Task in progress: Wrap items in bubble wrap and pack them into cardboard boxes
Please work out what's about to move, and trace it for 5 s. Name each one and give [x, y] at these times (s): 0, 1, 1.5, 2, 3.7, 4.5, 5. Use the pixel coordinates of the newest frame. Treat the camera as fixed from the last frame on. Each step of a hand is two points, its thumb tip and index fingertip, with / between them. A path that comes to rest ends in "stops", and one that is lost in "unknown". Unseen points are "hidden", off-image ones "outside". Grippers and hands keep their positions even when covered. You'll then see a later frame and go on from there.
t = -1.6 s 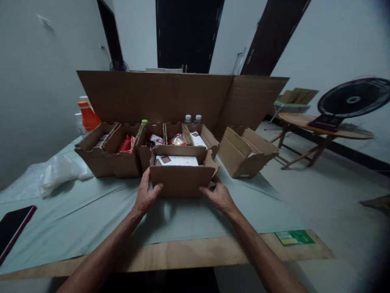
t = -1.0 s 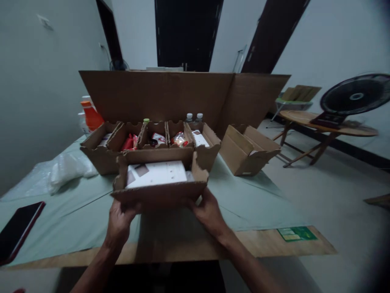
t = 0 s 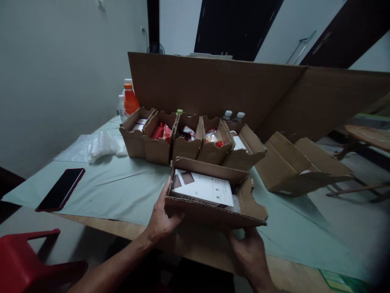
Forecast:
cardboard bin with white carton: [210, 199] [217, 213] [243, 215] [276, 218] [306, 198] [279, 164] [280, 164]
left hand: [182, 210]/[172, 182] [180, 236]/[176, 212] unknown
right hand: [224, 220]/[230, 216] [227, 244]/[232, 234] unknown

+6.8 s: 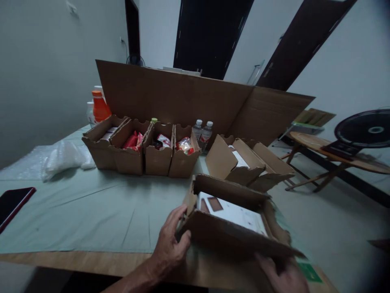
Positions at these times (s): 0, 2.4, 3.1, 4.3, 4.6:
cardboard bin with white carton: [232, 224] [187, 175] stops
bubble wrap strip: [64, 158] [74, 162] [141, 225] [166, 227] [167, 227]
left hand: [186, 230]/[187, 205] [32, 163]/[49, 158] [71, 214]/[86, 204] [120, 209]/[127, 193] [145, 242]/[152, 212]
right hand: [248, 239]/[251, 230] [151, 226]/[152, 220] [144, 231]/[150, 226] [216, 217]/[223, 207] [146, 231]/[142, 214]

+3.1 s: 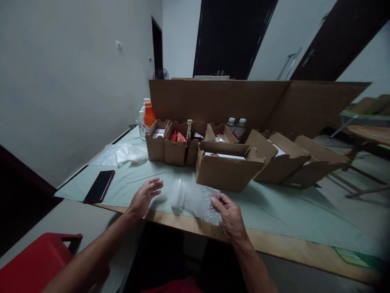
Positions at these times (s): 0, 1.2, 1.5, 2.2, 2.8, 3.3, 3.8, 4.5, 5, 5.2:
bubble wrap strip: [196, 200] [212, 204] [214, 203] [214, 206] [203, 204] [185, 209] [185, 201] [182, 193] stops
left hand: [156, 183]/[160, 179] [175, 190]/[178, 179] [200, 215]/[202, 193] [174, 194]/[175, 187] [165, 177]/[165, 175] [183, 171]/[187, 163] [172, 234]/[185, 215] [178, 220]/[181, 201] [173, 206]/[175, 195] [176, 213]/[180, 201]
right hand: [210, 196]/[208, 197] [262, 201]/[267, 195] [199, 207]/[192, 195] [253, 204]/[250, 199] [234, 222]/[228, 208] unknown

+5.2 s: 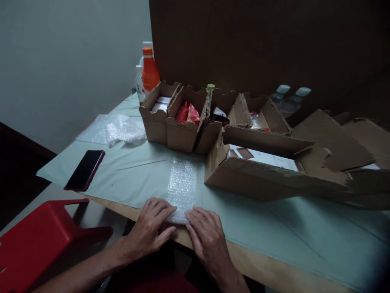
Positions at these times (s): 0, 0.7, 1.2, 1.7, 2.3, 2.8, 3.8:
bubble wrap strip: [182, 195] [181, 204] [181, 207] [184, 197] [191, 203] [196, 217] [183, 198]
left hand: [171, 225]/[177, 211] [168, 219]/[175, 204] [168, 214]/[175, 197] [166, 200]/[169, 188] [178, 205]/[184, 197] [190, 224]/[188, 199] [177, 187]/[174, 189]
right hand: [191, 222]/[183, 215] [190, 222]/[186, 212] [190, 220]/[185, 211] [195, 207]/[190, 196] [196, 219]/[205, 194] [197, 220]/[195, 211] [267, 188]/[266, 174]

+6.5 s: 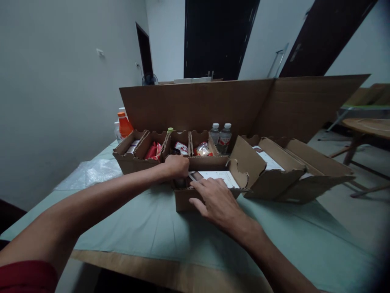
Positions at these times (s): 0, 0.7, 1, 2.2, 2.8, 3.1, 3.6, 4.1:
cardboard bin with white carton: [210, 184] [210, 184] [210, 184] [176, 174] [222, 195] [228, 193] [243, 188] [241, 178]
bubble wrap strip: hidden hidden [181, 179] [144, 176] [217, 206] [226, 206] [243, 198] [241, 184]
left hand: [187, 170]/[183, 169] [183, 173]/[181, 174] [167, 190]/[164, 175] [143, 195]/[137, 177] [223, 275]/[211, 227] [237, 282]/[224, 231] [264, 281]/[250, 228] [250, 248]/[245, 212]
right hand: [193, 197]/[192, 189] [207, 190]/[201, 183] [240, 198]/[251, 181] [197, 187]/[203, 175] [250, 191]/[255, 181] unknown

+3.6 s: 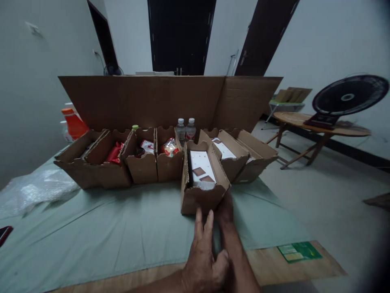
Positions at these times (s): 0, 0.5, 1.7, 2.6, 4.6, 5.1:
cardboard bin with white carton: [202, 177] [201, 168] [197, 149] stops
bubble wrap strip: [205, 186] [204, 173] hidden hidden hidden hidden
cardboard bin with clear snack packet: [169, 154] [169, 154] [169, 154] hidden [171, 179] [172, 176]
left hand: [221, 255]/[210, 212] [211, 229]/[207, 198] [178, 279]/[181, 255] [144, 234]/[138, 204] [136, 211]/[131, 187] [50, 174]/[40, 170]

